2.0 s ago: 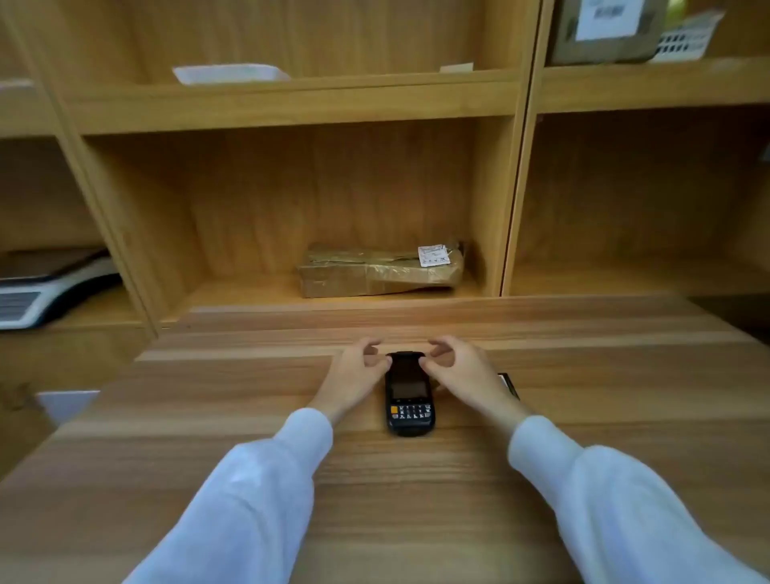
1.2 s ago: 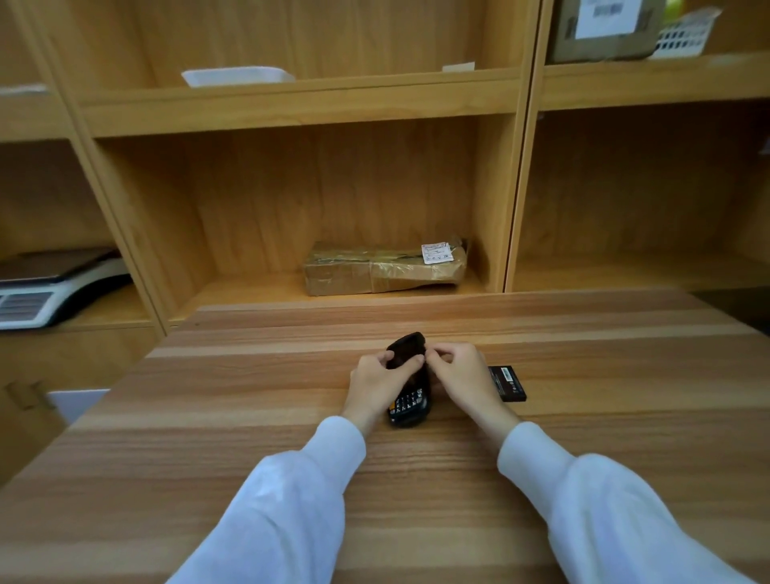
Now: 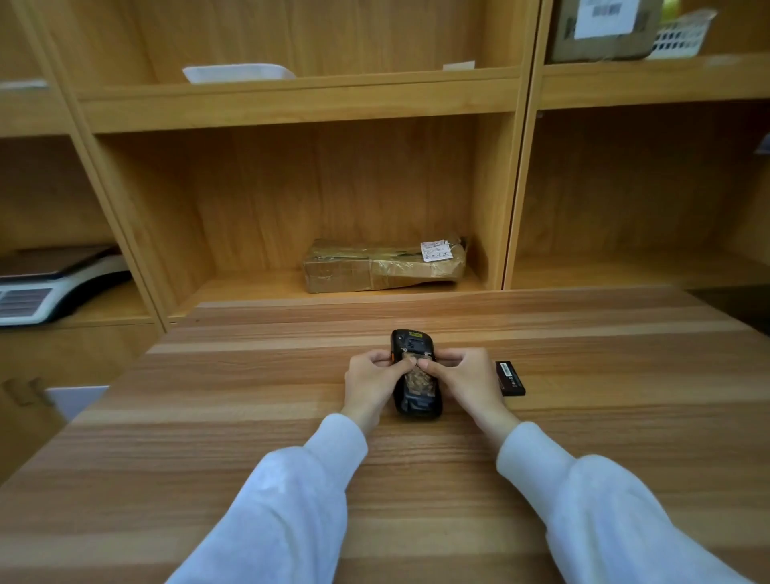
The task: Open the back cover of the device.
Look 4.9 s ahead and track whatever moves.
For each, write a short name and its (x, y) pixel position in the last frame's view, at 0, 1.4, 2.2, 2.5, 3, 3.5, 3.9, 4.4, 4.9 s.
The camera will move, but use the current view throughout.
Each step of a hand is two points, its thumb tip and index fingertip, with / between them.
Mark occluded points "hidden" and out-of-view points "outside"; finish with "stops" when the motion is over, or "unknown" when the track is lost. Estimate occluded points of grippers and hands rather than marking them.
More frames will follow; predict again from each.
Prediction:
left hand: (420, 360)/(404, 358) (424, 365)/(409, 347) (422, 366)/(410, 346) (421, 363)/(410, 346) (423, 362)/(410, 346) (401, 361)/(406, 357) stops
right hand: (418, 363)/(427, 355) (433, 358)/(430, 361) (442, 360)/(435, 358) (442, 366)/(428, 362) (452, 372)/(428, 357) (425, 368)/(429, 361) stops

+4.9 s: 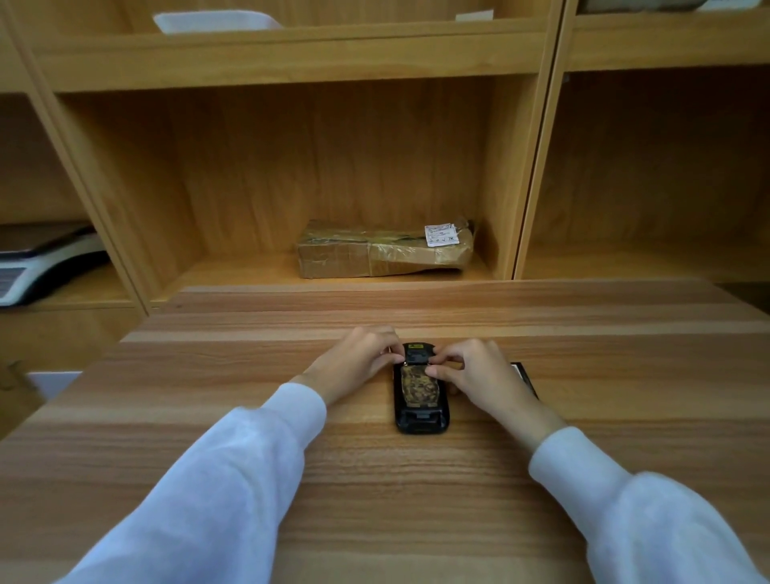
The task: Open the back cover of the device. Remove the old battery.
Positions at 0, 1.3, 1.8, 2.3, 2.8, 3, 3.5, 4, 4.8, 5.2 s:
back cover with mottled brown patch: (420, 388) (420, 388) (420, 384) (421, 378) (425, 366) (417, 369) (355, 376) (279, 390) (269, 405) (269, 405)
left hand: (401, 355)/(402, 351) (397, 357)/(408, 363) (397, 355)/(413, 347) (387, 358)/(406, 338) (436, 395)/(423, 311) (428, 399)/(424, 316) (377, 400)/(377, 328) (288, 415)/(304, 354) (329, 382)/(333, 351) (407, 394)/(408, 353)
right hand: (425, 370)/(428, 362) (409, 360)/(407, 357) (415, 356)/(399, 360) (420, 358)/(419, 337) (429, 339)/(432, 320) (424, 342)/(426, 323) (411, 341)/(425, 313) (417, 367)/(412, 343) (426, 408)/(420, 363) (425, 408)/(422, 356)

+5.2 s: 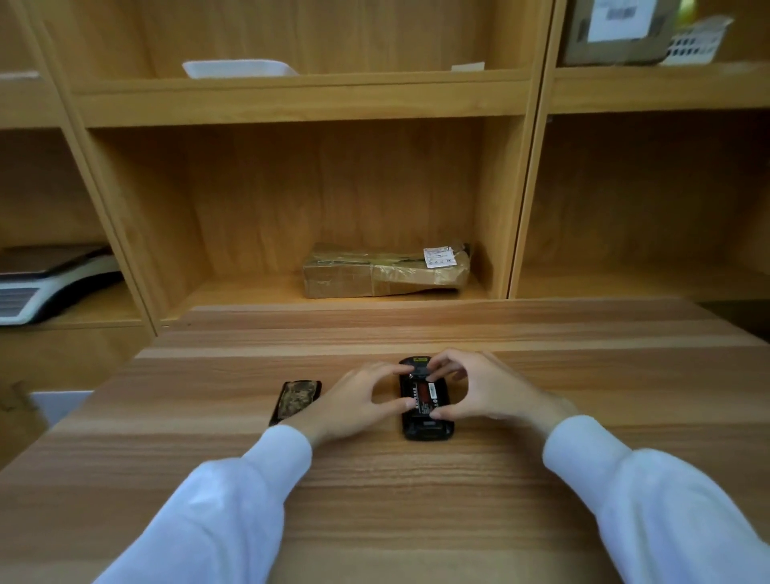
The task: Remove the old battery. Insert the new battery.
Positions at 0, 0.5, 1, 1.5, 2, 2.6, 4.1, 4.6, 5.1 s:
flat black battery with label: (425, 396) (426, 393) (419, 387) (360, 396) stops
flat black battery with label: (513, 394) (513, 394) (513, 394) (513, 394) (515, 393) (480, 385) (425, 396) stops
left hand: (415, 402)/(414, 365) (428, 411)/(425, 353) (419, 408)/(415, 343) (366, 411)/(364, 353) (367, 412)/(365, 352) (398, 401)/(397, 360) (421, 410)/(414, 376) (420, 411)/(412, 377) (362, 411)/(363, 373)
right hand: (432, 415)/(427, 367) (432, 408)/(427, 363) (432, 392)/(434, 334) (478, 373)/(473, 331) (507, 408)/(496, 377) (480, 402)/(474, 370) (430, 410)/(424, 387) (430, 408)/(421, 387) (434, 384)/(431, 380)

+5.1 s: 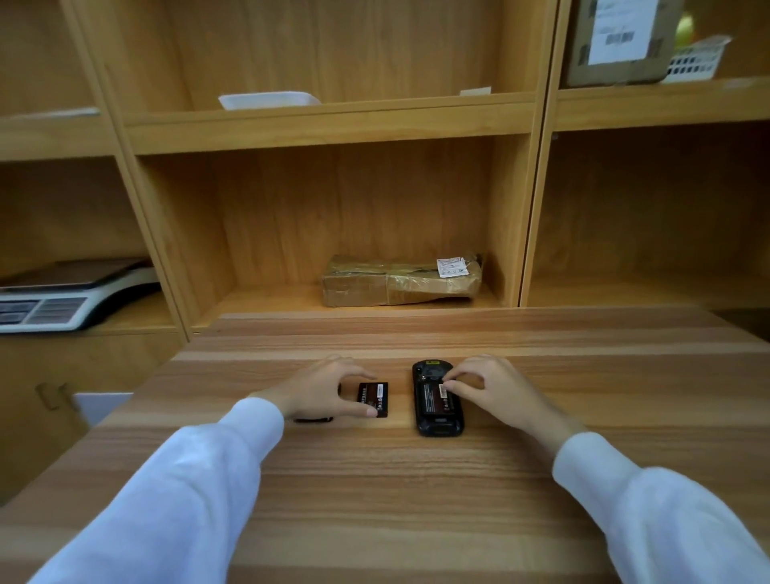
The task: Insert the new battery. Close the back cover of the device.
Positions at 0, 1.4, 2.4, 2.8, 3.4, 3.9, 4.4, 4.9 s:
back cover with mottled brown patch: (313, 417) (419, 382) (439, 387) (439, 388) (438, 394) stops
left hand: (379, 407)/(380, 374) (442, 405)/(427, 345) (442, 409)/(432, 349) (442, 407)/(430, 350) (438, 406)/(431, 373) (440, 386)/(438, 373) (440, 382)/(439, 372) (436, 377)/(436, 376)
right hand: (445, 383)/(443, 381) (433, 378)/(433, 354) (445, 390)/(447, 356) (447, 381)/(446, 358) (445, 384)/(442, 373) (443, 380)/(443, 372) (441, 375)/(448, 374) (443, 375)/(450, 377)

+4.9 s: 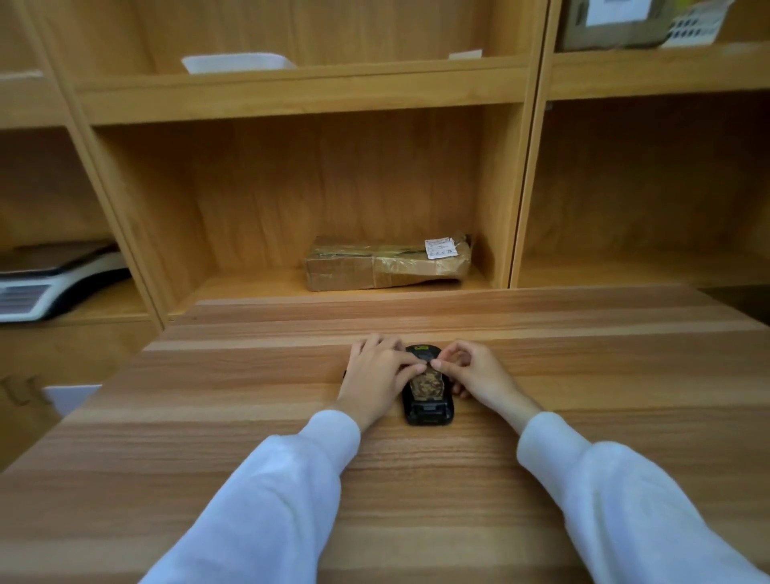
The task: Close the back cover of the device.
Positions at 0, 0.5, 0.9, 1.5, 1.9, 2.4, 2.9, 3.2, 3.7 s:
left hand: (424, 363)/(425, 361) (427, 356)/(409, 359) (425, 356)/(406, 359) (405, 355)/(395, 354) (377, 363)/(377, 359) (412, 372)/(406, 359) (442, 357)/(431, 356) (429, 356)/(415, 344) (416, 368)/(402, 351)
right hand: (431, 361)/(439, 362) (433, 363)/(439, 361) (432, 363)/(437, 359) (439, 361)/(440, 361) (442, 366)/(445, 364) (438, 368)/(438, 372) (446, 349)/(435, 345) (436, 366)/(422, 348) (425, 377)/(423, 358)

